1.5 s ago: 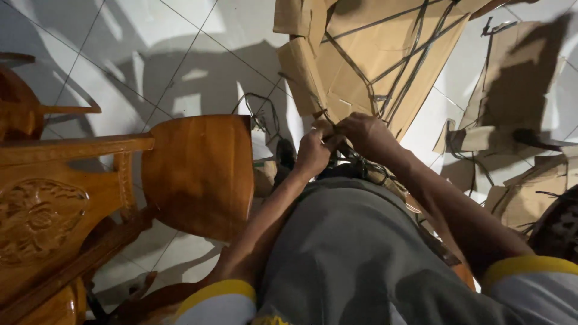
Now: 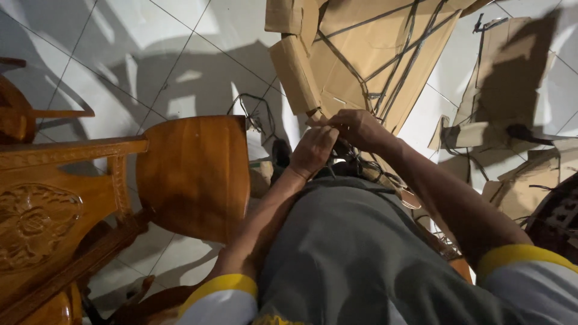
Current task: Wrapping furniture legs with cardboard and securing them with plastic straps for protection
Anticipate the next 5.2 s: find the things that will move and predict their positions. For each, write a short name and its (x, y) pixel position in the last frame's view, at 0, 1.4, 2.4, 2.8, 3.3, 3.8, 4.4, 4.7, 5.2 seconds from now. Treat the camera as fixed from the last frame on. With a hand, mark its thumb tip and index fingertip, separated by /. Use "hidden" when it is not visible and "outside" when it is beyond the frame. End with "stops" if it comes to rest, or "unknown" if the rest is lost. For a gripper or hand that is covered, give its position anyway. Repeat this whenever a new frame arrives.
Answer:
brown cardboard wrapping sheet: (297, 77) (297, 77) (292, 65) (298, 64) (304, 67) (307, 71) (307, 64) (293, 96) (303, 112)
long black plastic strap: (329, 126) (328, 139) (269, 78) hidden hidden hidden hidden hidden hidden
left hand: (334, 137)/(336, 130) (327, 149)/(328, 135) (293, 74)/(296, 102) (314, 81)/(284, 72) (302, 80)/(292, 86) (298, 90)/(293, 97) (304, 72)/(294, 77) (288, 76)/(288, 80) (281, 100)/(280, 103)
right hand: (330, 132)/(330, 130) (332, 131)/(338, 130) (309, 124)/(311, 103) (312, 120)/(311, 102) (328, 98)/(327, 84) (375, 91)/(388, 93) (354, 90)/(350, 88) (314, 107)/(313, 111) (318, 107)/(312, 110)

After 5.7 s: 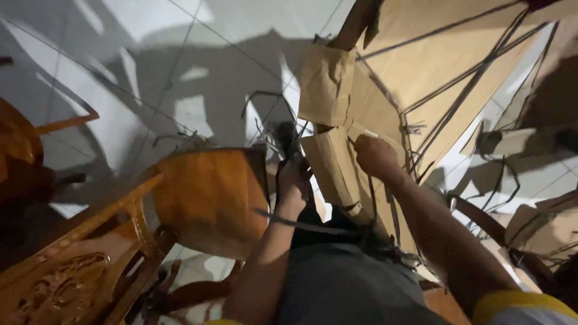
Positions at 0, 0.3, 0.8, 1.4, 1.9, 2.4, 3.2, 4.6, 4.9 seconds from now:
brown cardboard wrapping sheet: (332, 161) (328, 152) (324, 147) (324, 147) (324, 147) (324, 147) (327, 149) (333, 178) (333, 178)
long black plastic strap: (289, 221) (251, 195) (344, 168) (352, 178) (356, 171) (358, 178) (334, 170) (341, 170) (335, 175)
left hand: (303, 188)/(298, 167) (282, 180)/(288, 200) (352, 178)/(348, 170) (354, 187)/(354, 163) (358, 172)/(354, 152) (338, 186)/(347, 175) (328, 159)/(327, 155) (329, 177)/(324, 186) (320, 189)/(322, 199)
right hand: (358, 154)/(359, 149) (368, 170)/(366, 165) (349, 184)/(351, 184) (355, 194)/(358, 194) (353, 203)/(356, 197) (373, 179)/(373, 182) (342, 189)/(340, 183) (375, 125)/(372, 142) (354, 148)/(359, 151)

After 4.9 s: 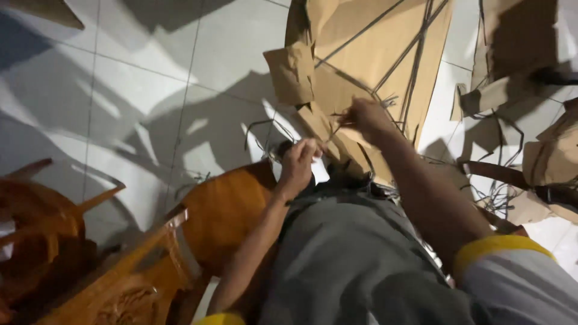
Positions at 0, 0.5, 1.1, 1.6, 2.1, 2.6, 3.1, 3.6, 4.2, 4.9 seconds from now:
long black plastic strap: (331, 135) (335, 132) (328, 124) (343, 126) (346, 119) (338, 122) (332, 129) (328, 137) (319, 142) (326, 139)
short black plastic strap: hidden hidden hidden (396, 109) (336, 110) (331, 111) (345, 106) (335, 111) (327, 109) (330, 120)
left hand: (317, 140)/(323, 152) (341, 137)/(337, 133) (335, 129)/(333, 141) (324, 132)/(315, 121) (339, 141)/(331, 138) (328, 143)/(328, 138) (324, 142)/(319, 141) (326, 152)/(319, 137) (318, 150)/(314, 146) (328, 150)/(331, 152)
right hand: (341, 114)/(347, 117) (336, 130)/(339, 132) (360, 193)/(351, 192) (377, 131)/(365, 132) (345, 131)/(341, 126) (340, 136)/(340, 127) (340, 129)/(343, 130) (331, 132)/(333, 129) (327, 132)/(333, 124) (329, 128)/(335, 124)

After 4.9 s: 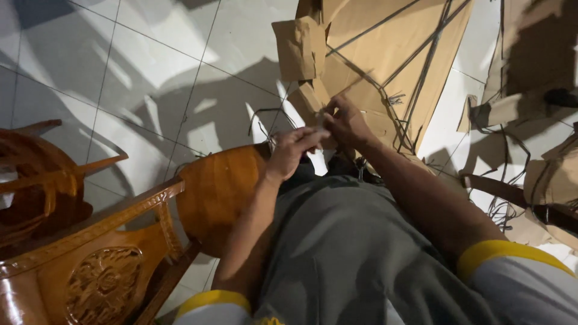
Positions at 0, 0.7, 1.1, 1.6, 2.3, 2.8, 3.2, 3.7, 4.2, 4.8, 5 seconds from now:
brown cardboard wrapping sheet: (309, 99) (309, 99) (309, 99) (331, 88) (330, 60) (326, 82) (308, 93) stops
long black plastic strap: (318, 125) (320, 109) (322, 116) (335, 132) (341, 135) (333, 144) (320, 136) (319, 127) (332, 112) (316, 116) (312, 114)
short black plastic strap: (325, 110) (349, 95) (340, 96) (353, 83) (347, 90) (362, 97) (333, 112) (328, 128) (369, 93) (343, 82) (338, 78)
left hand: (317, 131)/(320, 135) (333, 124)/(316, 116) (326, 126)/(320, 117) (325, 127)/(323, 116) (326, 127)/(326, 115) (325, 128)/(325, 115) (323, 133)/(320, 131) (323, 125)/(326, 129) (325, 116)/(325, 128) (314, 120)/(315, 124) (312, 116)/(308, 133)
right hand: (323, 116)/(330, 113) (319, 116)/(331, 119) (336, 103)/(336, 97) (369, 125)/(372, 132) (360, 113)/(364, 102) (382, 119)/(374, 126) (317, 132)/(316, 129) (316, 134)/(312, 112) (354, 90)/(345, 99) (322, 123)/(317, 99) (323, 121)/(321, 101)

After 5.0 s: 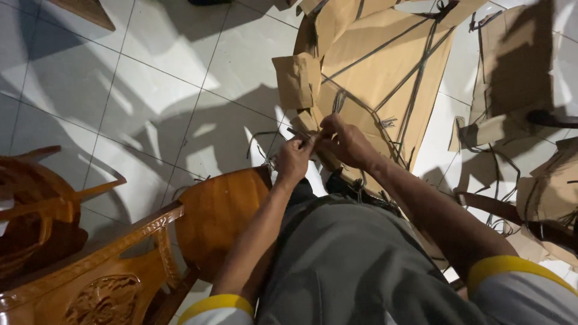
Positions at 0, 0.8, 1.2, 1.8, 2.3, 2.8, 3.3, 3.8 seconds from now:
long black plastic strap: (312, 137) (312, 135) (311, 133) (316, 135) (318, 139) (321, 135) (317, 137) (321, 146)
left hand: (312, 139)/(309, 155) (307, 126)/(308, 135) (305, 124)/(307, 134) (313, 127)/(313, 136) (308, 124)/(313, 129) (314, 143)/(323, 136) (303, 126)/(298, 137) (308, 129)/(306, 138)
right hand: (323, 144)/(321, 125) (322, 139)/(319, 130) (320, 141)/(314, 125) (320, 135)/(326, 141) (329, 143)/(332, 139) (328, 138)/(331, 134) (327, 130)/(329, 127) (336, 141)/(335, 142)

